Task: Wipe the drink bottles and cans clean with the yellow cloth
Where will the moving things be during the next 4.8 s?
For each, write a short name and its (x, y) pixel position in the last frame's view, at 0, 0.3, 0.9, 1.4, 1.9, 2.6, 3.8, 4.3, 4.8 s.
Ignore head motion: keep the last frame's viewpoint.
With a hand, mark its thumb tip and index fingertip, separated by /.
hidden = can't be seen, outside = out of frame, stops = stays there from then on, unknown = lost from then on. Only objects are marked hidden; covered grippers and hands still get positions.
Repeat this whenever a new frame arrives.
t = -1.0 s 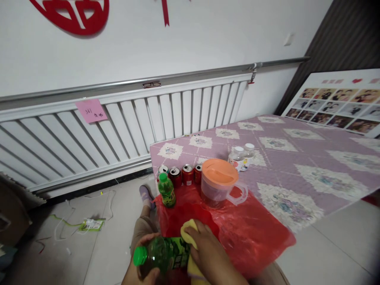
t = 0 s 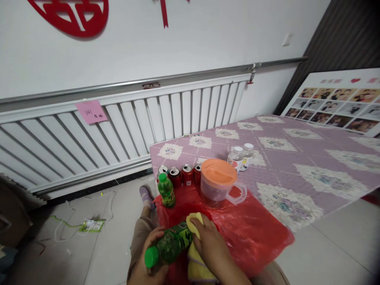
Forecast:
green tea bottle: (172, 244) (167, 249) (174, 247) (165, 251) (169, 242) (176, 245) (171, 251) (173, 251) (172, 245)
yellow cloth: (197, 248) (181, 247) (201, 250) (178, 248) (183, 246) (201, 251) (187, 248) (200, 252) (198, 250)
left hand: (167, 261)/(162, 234) (168, 261)/(162, 232) (168, 263)/(164, 232) (168, 261)/(162, 232) (171, 255)/(164, 229) (171, 258)/(169, 228) (174, 265)/(168, 233) (169, 265)/(165, 234) (172, 252)/(163, 229)
right hand: (200, 238)/(189, 219) (186, 253)/(172, 230) (204, 241)/(190, 223) (182, 254)/(168, 233) (190, 255)/(173, 231) (205, 243)/(191, 224) (194, 252)/(177, 233) (206, 248)/(190, 230) (203, 247)/(188, 228)

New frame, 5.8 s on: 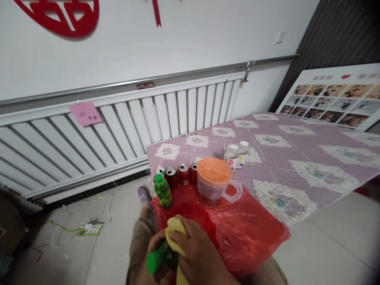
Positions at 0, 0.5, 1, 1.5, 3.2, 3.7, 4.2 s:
green tea bottle: (167, 253) (172, 245) (175, 242) (176, 242) hidden hidden (265, 242)
yellow cloth: (178, 248) (201, 249) (238, 236) (250, 234) (256, 231) (260, 238) (260, 238)
left hand: (173, 264)/(165, 235) (168, 261)/(163, 236) (181, 252)/(170, 218) (180, 254)/(174, 228) unknown
right hand: (187, 254)/(169, 234) (202, 235)/(190, 221) (237, 224)/(226, 211) (230, 222)/(227, 208) (232, 231)/(228, 211) unknown

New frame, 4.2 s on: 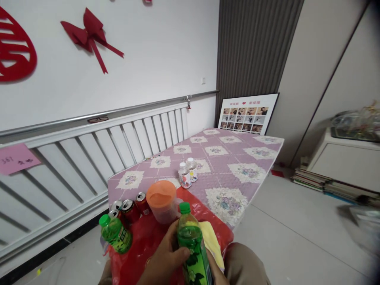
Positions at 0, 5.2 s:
green tea bottle: (192, 249) (181, 175)
green tea bottle: (116, 235) (117, 225)
green bottle cap: (104, 220) (112, 213)
left hand: (189, 252)/(191, 220) (119, 228)/(104, 223)

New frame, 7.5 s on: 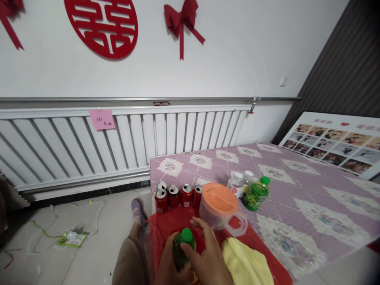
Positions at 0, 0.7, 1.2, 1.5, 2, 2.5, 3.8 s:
green bottle cap: (187, 234) (187, 235) (187, 235) (187, 234) (187, 235) (187, 234) (195, 229)
right hand: (188, 242)/(191, 220) (188, 241)/(183, 226) (188, 242)/(185, 228) (186, 241)/(187, 225) (187, 242)/(186, 227) (186, 241)/(185, 227) (192, 234)/(191, 224)

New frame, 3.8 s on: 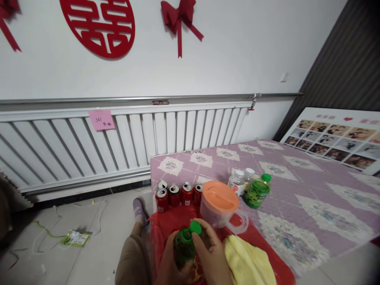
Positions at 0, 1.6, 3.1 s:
green bottle cap: (195, 227) hidden (263, 243)
right hand: (192, 232)/(191, 222) (248, 248)/(239, 237) (252, 232)/(247, 227)

